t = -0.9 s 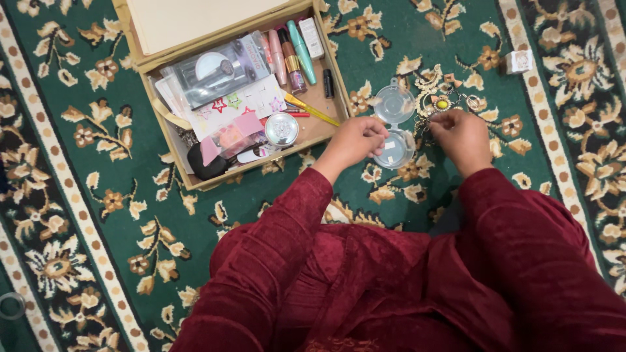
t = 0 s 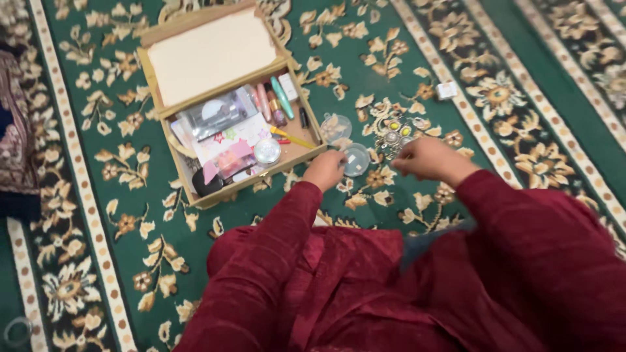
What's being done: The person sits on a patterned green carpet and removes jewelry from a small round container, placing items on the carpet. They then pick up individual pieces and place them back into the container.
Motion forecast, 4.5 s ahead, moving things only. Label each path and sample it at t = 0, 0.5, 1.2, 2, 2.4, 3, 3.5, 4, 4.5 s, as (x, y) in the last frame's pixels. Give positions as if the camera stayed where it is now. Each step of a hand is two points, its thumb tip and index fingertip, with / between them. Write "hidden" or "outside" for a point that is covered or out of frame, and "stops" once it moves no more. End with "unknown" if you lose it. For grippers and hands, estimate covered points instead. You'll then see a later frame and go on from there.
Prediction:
left hand: (343, 168)/(345, 163) (356, 162)/(357, 163) (359, 146)/(364, 146) (364, 139)/(367, 136) (364, 139)/(365, 135) (363, 146)/(366, 140) (362, 147)/(366, 144) (362, 146)/(368, 142) (365, 141)/(370, 138)
right hand: (395, 164)/(400, 168) (445, 157)/(445, 155) (392, 119)/(400, 117) (382, 125)/(387, 124) (376, 133)/(379, 135) (400, 104)/(402, 103) (411, 127)/(415, 124) (412, 142)/(418, 142) (407, 127)/(413, 133)

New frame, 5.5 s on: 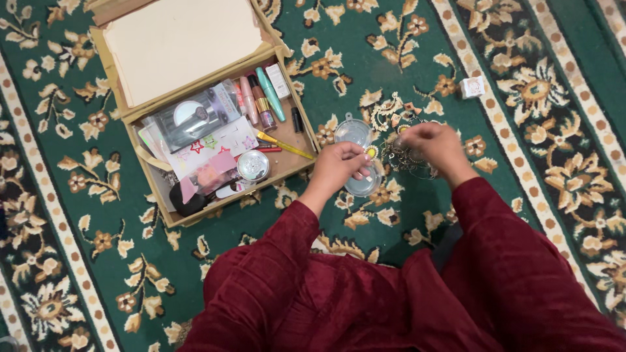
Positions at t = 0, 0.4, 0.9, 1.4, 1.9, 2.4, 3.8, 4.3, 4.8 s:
yellow stone earring: (372, 153) (368, 149) (356, 133) (356, 135) (356, 139) (361, 148) (354, 166) stops
yellow stone earring: (402, 130) (406, 131) (366, 172) (356, 170) (357, 163) (356, 163) (366, 161) (370, 159) (365, 158)
left hand: (365, 157)/(367, 157) (359, 151)/(363, 152) (350, 134)/(355, 135) (352, 136)/(357, 136) (352, 140)/(355, 141) (356, 150)/(358, 151) (348, 170)/(355, 172) (351, 169)/(356, 168) (353, 172)/(357, 169)
right hand: (405, 140)/(404, 137) (410, 132)/(415, 134) (377, 168)/(377, 166) (364, 166)/(367, 161) (364, 161)/(368, 158) (383, 155)/(382, 148) (374, 160)/(378, 159) (371, 169)/(375, 163) (371, 167)/(373, 163)

